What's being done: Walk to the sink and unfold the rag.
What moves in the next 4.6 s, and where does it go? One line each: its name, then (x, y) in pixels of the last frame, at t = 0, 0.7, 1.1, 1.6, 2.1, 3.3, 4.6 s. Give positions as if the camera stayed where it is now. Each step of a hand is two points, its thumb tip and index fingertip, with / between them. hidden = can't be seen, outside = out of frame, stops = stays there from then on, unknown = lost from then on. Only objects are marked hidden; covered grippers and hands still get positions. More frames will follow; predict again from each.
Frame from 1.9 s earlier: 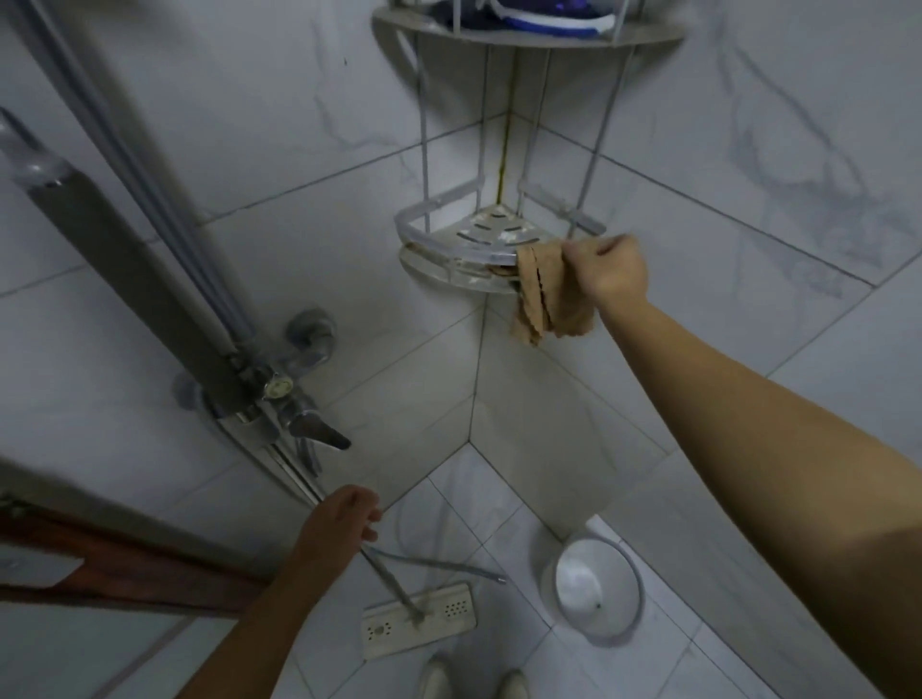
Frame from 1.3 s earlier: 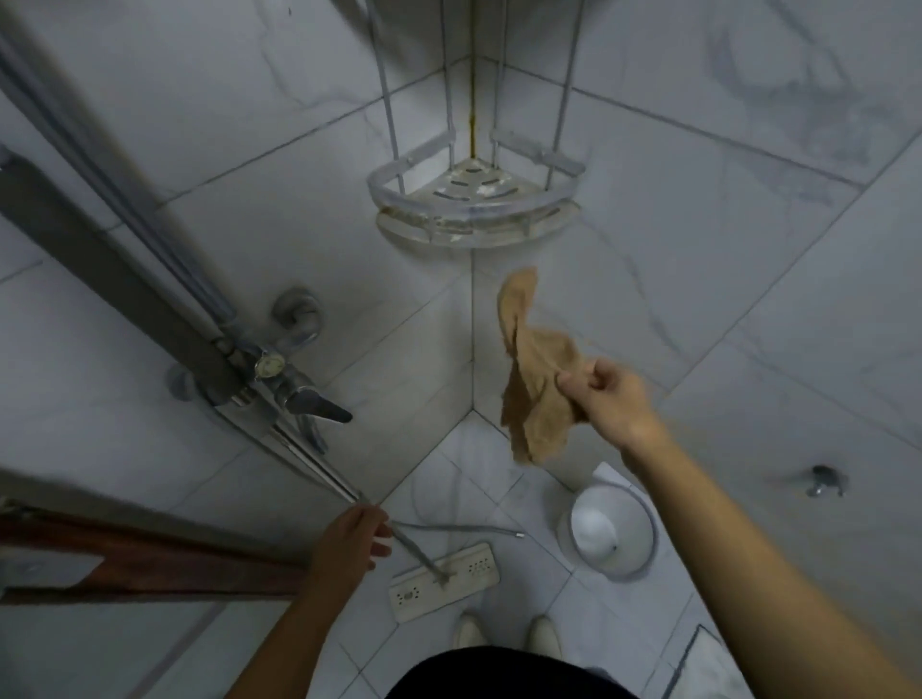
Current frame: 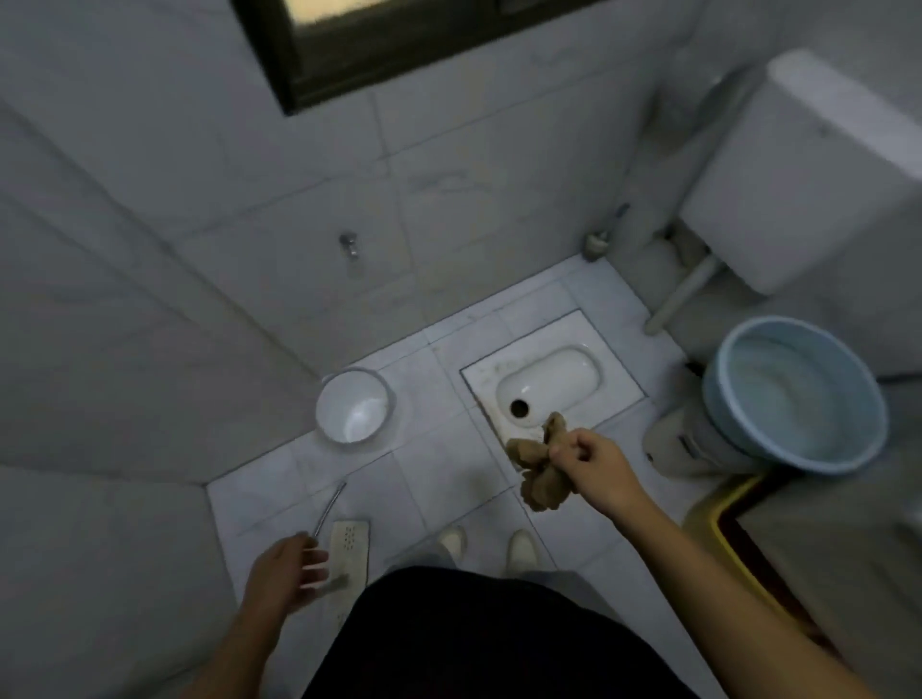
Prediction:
brown rag: (542, 464) outside outside outside outside outside outside
left hand: (307, 540)/(322, 554) (583, 554)/(575, 572) (650, 620)/(636, 632) (802, 612)/(782, 625) outside outside outside
right hand: (553, 451)/(566, 467) outside outside outside outside outside outside

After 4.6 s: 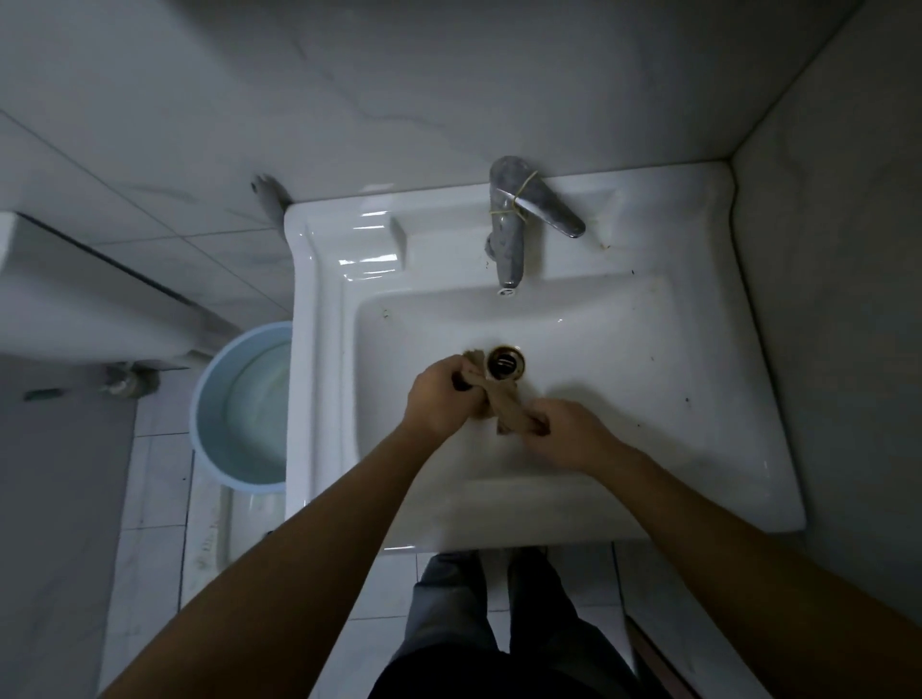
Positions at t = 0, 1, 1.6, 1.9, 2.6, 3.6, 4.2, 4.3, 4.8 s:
brown rag: (498, 396) (505, 405) (533, 428) (549, 395) (513, 361) (504, 389) (502, 399) (498, 385) (516, 423)
left hand: (480, 394)/(477, 388) (441, 391)/(419, 399) (458, 400)/(440, 415) (457, 361)/(441, 380) (426, 350)/(421, 353) (509, 354)/(499, 370) (471, 377)/(479, 370) (466, 377)/(472, 364) (463, 416)/(463, 419)
right hand: (516, 432)/(526, 435) (587, 389)/(612, 415) (628, 422)/(635, 443) (656, 361)/(660, 383) (590, 334)/(594, 338) (515, 384)/(498, 377) (528, 392)/(537, 383) (530, 384)/(542, 374) (541, 414)/(545, 421)

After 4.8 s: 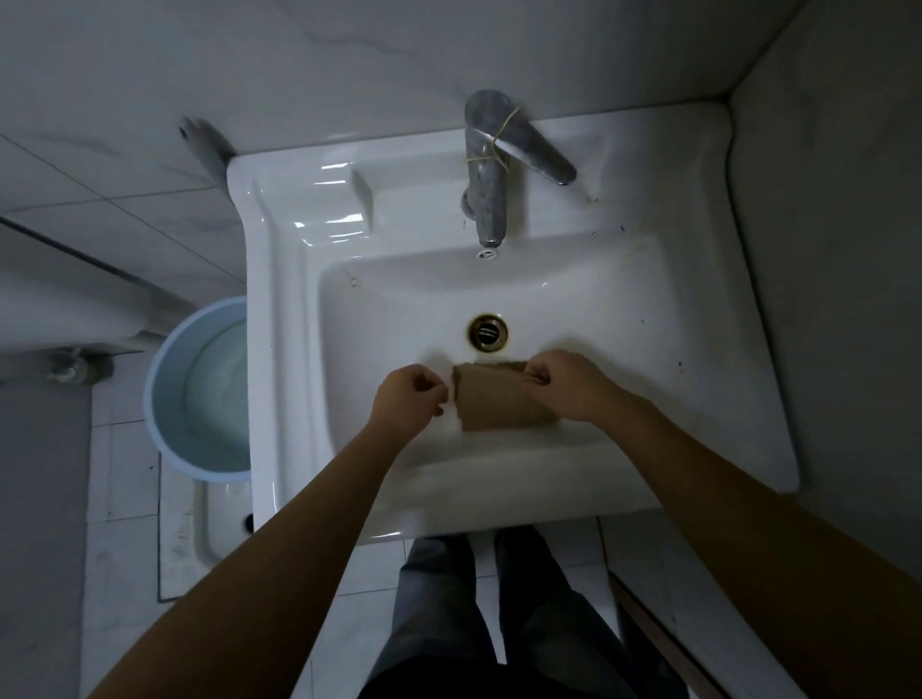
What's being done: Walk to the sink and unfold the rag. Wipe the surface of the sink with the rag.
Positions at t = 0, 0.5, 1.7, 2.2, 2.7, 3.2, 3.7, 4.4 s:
brown rag: (501, 396) (495, 368) (442, 298) (405, 233) (364, 221) (404, 248) (375, 242) (350, 252)
left hand: (444, 391)/(444, 394) (369, 377)/(372, 372) (319, 410)/(308, 372) (323, 412)/(311, 374) (320, 409)/(314, 376) (320, 409)/(314, 382) (321, 407)/(312, 374) (321, 404)/(310, 373)
right hand: (527, 385)/(531, 393) (504, 397)/(511, 352) (457, 314)/(461, 278) (425, 253)/(418, 220) (378, 229)/(371, 198) (424, 255)/(412, 231) (395, 247)/(380, 221) (370, 266)/(358, 233)

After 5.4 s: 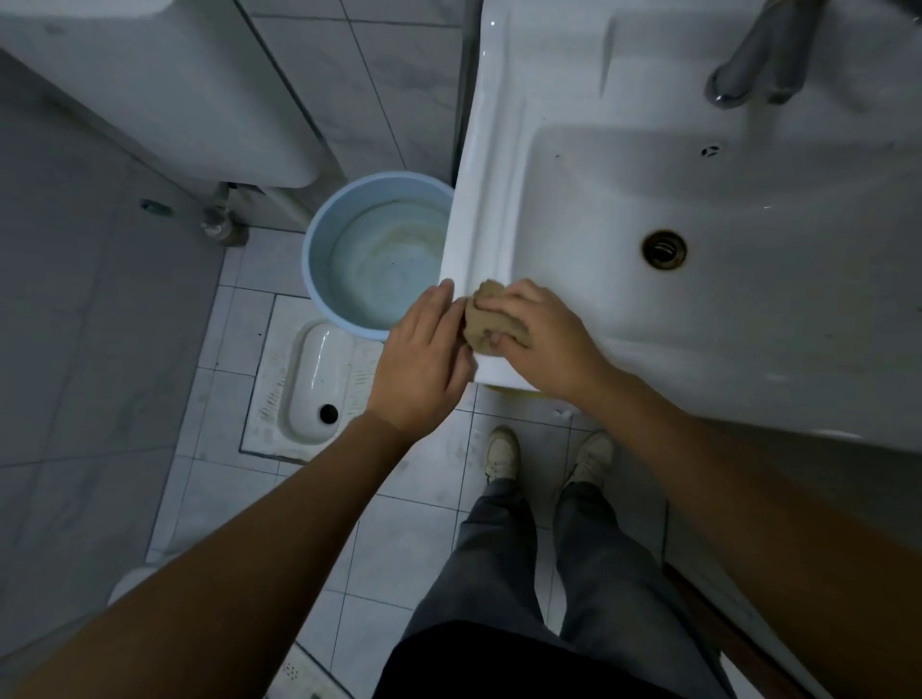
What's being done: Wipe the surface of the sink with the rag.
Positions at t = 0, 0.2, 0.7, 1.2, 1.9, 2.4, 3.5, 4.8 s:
brown rag: (491, 319) (507, 313) (463, 175) (518, 335) outside outside (889, 199) (816, 83)
left hand: (463, 348)/(459, 305) (454, 352)/(451, 317) (456, 355)/(446, 318) (464, 348)/(457, 316) (667, 385)/(663, 358) (674, 358)/(657, 353) (685, 322)/(667, 302) (675, 158)/(666, 107)
right hand: (494, 338)/(478, 300) (518, 320)/(506, 296) (469, 209)/(465, 179) (519, 352)/(521, 319) outside (912, 320)/outside (916, 233)/(921, 192) (818, 123)/(826, 95)

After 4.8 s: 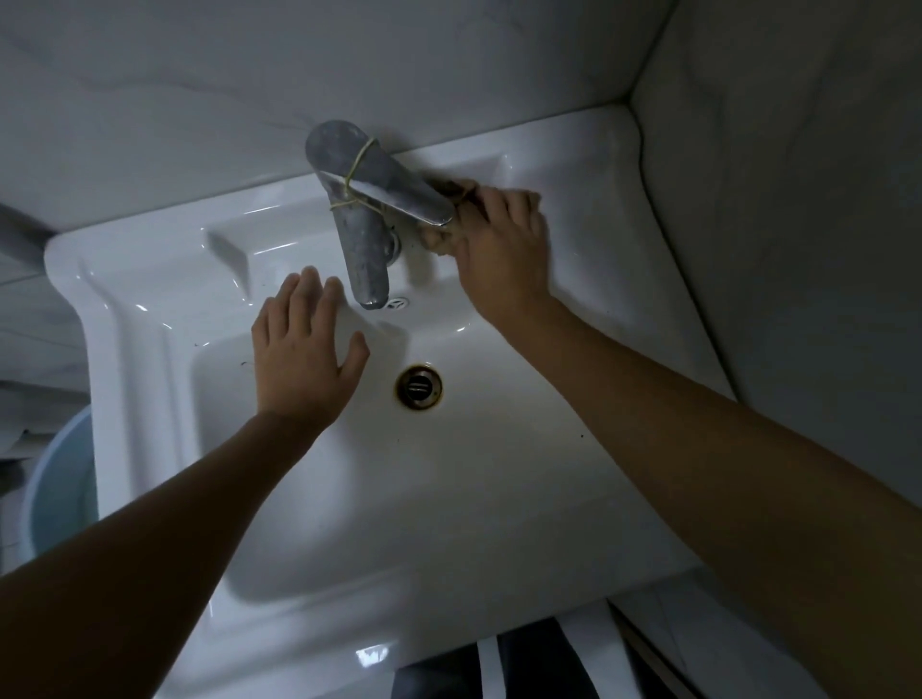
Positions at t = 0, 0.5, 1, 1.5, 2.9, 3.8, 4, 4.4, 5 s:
brown rag: (452, 219) (452, 225) (480, 241) (434, 248) (469, 227) (482, 237) (455, 223) (553, 237) (617, 391)
left hand: (355, 333)/(323, 285) (353, 335)/(325, 280) (354, 339)/(325, 284) (349, 332)/(327, 283) (351, 317)/(328, 272) (353, 322)/(330, 273) (353, 323)/(331, 273) (353, 328)/(329, 282) (305, 506)/(292, 469)
right hand: (472, 253)/(468, 224) (474, 263)/(474, 206) (519, 266)/(500, 229) (437, 277)/(436, 249) (497, 264)/(476, 217) (516, 271)/(487, 227) (464, 263)/(448, 223) (593, 289)/(566, 255) (620, 440)/(624, 389)

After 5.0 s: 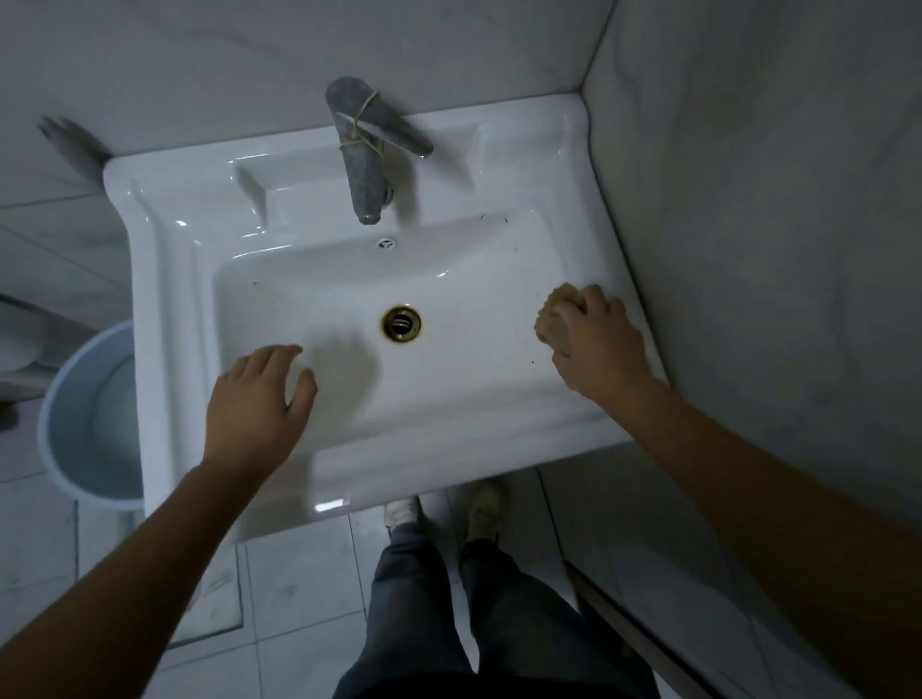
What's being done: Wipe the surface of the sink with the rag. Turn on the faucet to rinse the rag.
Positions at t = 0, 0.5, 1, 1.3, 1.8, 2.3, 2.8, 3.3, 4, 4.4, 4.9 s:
brown rag: (559, 317) (514, 399) (440, 423) (432, 331) (452, 232) (465, 244) (460, 252) (433, 251) (372, 267) (380, 270) (351, 262)
left hand: (307, 375)/(297, 355) (331, 491)/(321, 470) (309, 444)/(300, 416) (296, 276)/(290, 243) (379, 156)/(370, 111) (408, 159)/(375, 129) (399, 130)/(382, 95) (329, 199)/(316, 175) (361, 251)/(359, 263) (349, 240)/(357, 251) (336, 244)/(329, 245)
right hand: (559, 355)/(565, 316) (515, 421)/(520, 385) (434, 440)/(443, 411) (412, 327)/(431, 337) (443, 229)/(452, 243) (462, 250)/(466, 255) (455, 255)/(458, 260) (436, 258)/(436, 264) (380, 231)/(359, 249) (397, 241)/(388, 251) (372, 223)/(352, 235)

